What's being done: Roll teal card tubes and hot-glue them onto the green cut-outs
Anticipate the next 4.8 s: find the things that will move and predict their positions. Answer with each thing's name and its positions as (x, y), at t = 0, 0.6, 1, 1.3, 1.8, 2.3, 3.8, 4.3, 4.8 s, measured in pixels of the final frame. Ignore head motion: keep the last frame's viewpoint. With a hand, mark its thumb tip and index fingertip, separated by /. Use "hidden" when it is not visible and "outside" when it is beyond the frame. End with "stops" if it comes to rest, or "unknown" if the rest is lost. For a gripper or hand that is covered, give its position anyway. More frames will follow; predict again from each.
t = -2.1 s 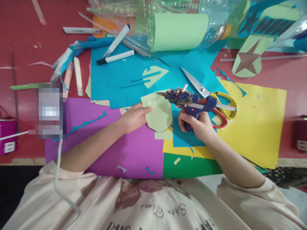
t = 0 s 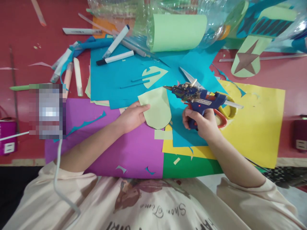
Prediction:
dark blue hot glue gun: (199, 100) (201, 98) (201, 98) (218, 85) (267, 97) (266, 103) stops
light green rounded card cut-out: (156, 108) (156, 107) (155, 107) (155, 105) (156, 107) (156, 108) (163, 120) (161, 125) (160, 126)
thin teal card tube: (131, 85) (131, 85) (131, 85) (131, 85) (131, 85) (131, 85) (141, 78) (153, 97) (153, 94)
left hand: (151, 104)/(156, 92) (151, 103)/(154, 89) (151, 103)/(155, 90) (150, 103)/(155, 92) (151, 104)/(158, 94) (151, 106)/(158, 96) (134, 87)/(134, 84) (144, 97)/(143, 98) (143, 95)/(148, 95)
right hand: (184, 110)/(188, 119) (184, 109)/(190, 119) (184, 109)/(190, 119) (209, 99)/(209, 100) (267, 108)/(252, 100) (267, 104)/(253, 110) (166, 108)/(162, 116) (163, 112)/(165, 122) (161, 114)/(166, 125)

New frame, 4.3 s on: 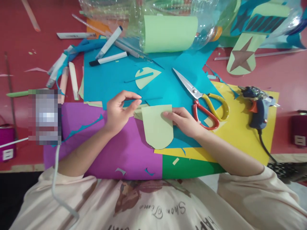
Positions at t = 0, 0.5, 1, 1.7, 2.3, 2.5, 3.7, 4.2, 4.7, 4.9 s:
light green rounded card cut-out: (158, 126) (157, 127) (156, 128) (157, 128) (157, 129) (157, 129) (154, 129) (153, 132) stops
thin teal card tube: (148, 99) (148, 96) (150, 99) (153, 106) (154, 109) (154, 109) (158, 112) (158, 116) stops
left hand: (140, 99)/(139, 100) (139, 97)/(145, 97) (143, 102)/(145, 98) (147, 109)/(148, 108) (149, 111)/(150, 111) (149, 111)/(150, 110) (153, 117)/(151, 101) (153, 121)/(156, 109) (152, 120)/(156, 110) (155, 123)/(157, 114)
right hand: (160, 113)/(162, 123) (158, 116)/(163, 126) (158, 115)/(160, 126) (158, 117)/(158, 125) (157, 117)/(158, 126) (157, 116)/(157, 125) (161, 118)/(160, 113) (158, 120)/(160, 116) stops

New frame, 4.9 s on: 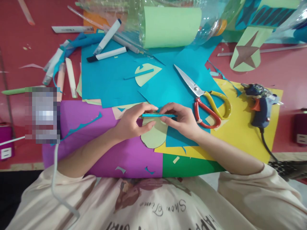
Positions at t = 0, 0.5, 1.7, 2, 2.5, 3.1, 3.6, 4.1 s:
left hand: (155, 121)/(157, 112) (154, 118)/(153, 118) (150, 115)/(149, 114) (149, 115)/(148, 113) (150, 114)/(147, 113) (152, 118)/(147, 105) (152, 117)/(148, 104) (153, 119)/(154, 103)

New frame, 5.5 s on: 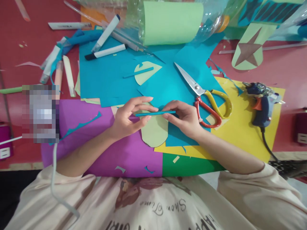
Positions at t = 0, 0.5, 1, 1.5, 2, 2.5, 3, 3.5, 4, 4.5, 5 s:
thin teal card tube: (156, 113) (153, 113) (153, 114) (152, 116) (152, 115) (151, 117) (152, 114) (151, 113) (150, 113) stops
left hand: (152, 119)/(154, 100) (152, 119)/(153, 98) (153, 120)/(155, 99) (152, 120)/(157, 99) (154, 123)/(157, 102) (151, 121)/(159, 104) (153, 120)/(158, 104) (154, 117)/(157, 114) (154, 116)/(156, 115) (154, 115)/(154, 116) (154, 114)/(153, 115)
right hand: (162, 115)/(161, 115) (161, 116)/(161, 114) (161, 116)/(162, 114) (160, 116)/(161, 115) (160, 118)/(160, 116) (159, 119)/(159, 117) (161, 116)/(161, 115) (161, 116)/(156, 114) (161, 116)/(155, 115) (165, 115)/(156, 114) (172, 112)/(160, 115)

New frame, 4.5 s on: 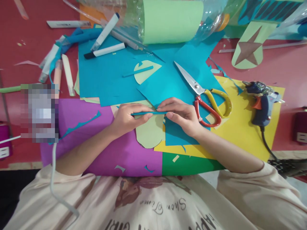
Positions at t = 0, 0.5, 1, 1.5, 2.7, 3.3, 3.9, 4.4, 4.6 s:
light green rounded card cut-out: (149, 130) (149, 130) (150, 131) (151, 132) (156, 131) (156, 131) (154, 121) stops
light green rounded card cut-out: (145, 71) (145, 71) (145, 71) (145, 71) (145, 71) (147, 70) (144, 70) (138, 61) (132, 45)
thin teal card tube: (149, 113) (149, 112) (151, 113) (151, 114) (150, 113) (150, 112) (152, 101) stops
thin teal card tube: (137, 72) (137, 72) (137, 72) (137, 72) (137, 72) (139, 69) (133, 61) hidden hidden
left hand: (154, 114)/(154, 115) (154, 113)/(153, 114) (154, 117)/(157, 115) (155, 117)/(158, 114) (131, 76)/(131, 70) (139, 80)/(140, 77) (140, 84)/(140, 69) (129, 66)/(125, 61) (117, 56)/(114, 53)
right hand: (165, 115)/(156, 114) (172, 111)/(159, 115) (178, 94)/(179, 110) (158, 115)/(157, 115) (162, 108)/(157, 102) (158, 113)/(153, 108) (166, 103)/(160, 101) (167, 106)/(164, 110) (167, 107)/(159, 105)

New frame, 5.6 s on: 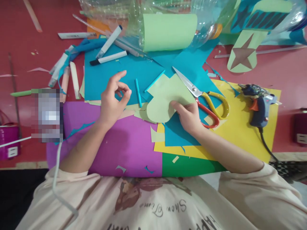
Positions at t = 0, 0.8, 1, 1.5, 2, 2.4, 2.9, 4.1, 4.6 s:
dark blue hot glue gun: (261, 99) (261, 99) (261, 99) (261, 99) (284, 103) (198, 118) (180, 117) stops
light green rounded card cut-out: (169, 101) (158, 123) (157, 120) (156, 120) (155, 121) (154, 125) stops
left hand: (132, 90)/(130, 73) (160, 120)/(162, 119) (154, 112)/(160, 112) (156, 111)/(162, 112) (154, 110)/(152, 122) (155, 113)/(146, 125) (156, 112)/(150, 125) (156, 112)/(141, 122) (157, 112)/(147, 124)
right hand: (171, 101)/(167, 102) (157, 118)/(165, 123) (164, 116)/(173, 124) (256, 117)/(265, 115) (253, 119)/(261, 109) (186, 130)/(182, 133) (168, 126)/(172, 133) (169, 126)/(174, 131) (170, 125)/(174, 130)

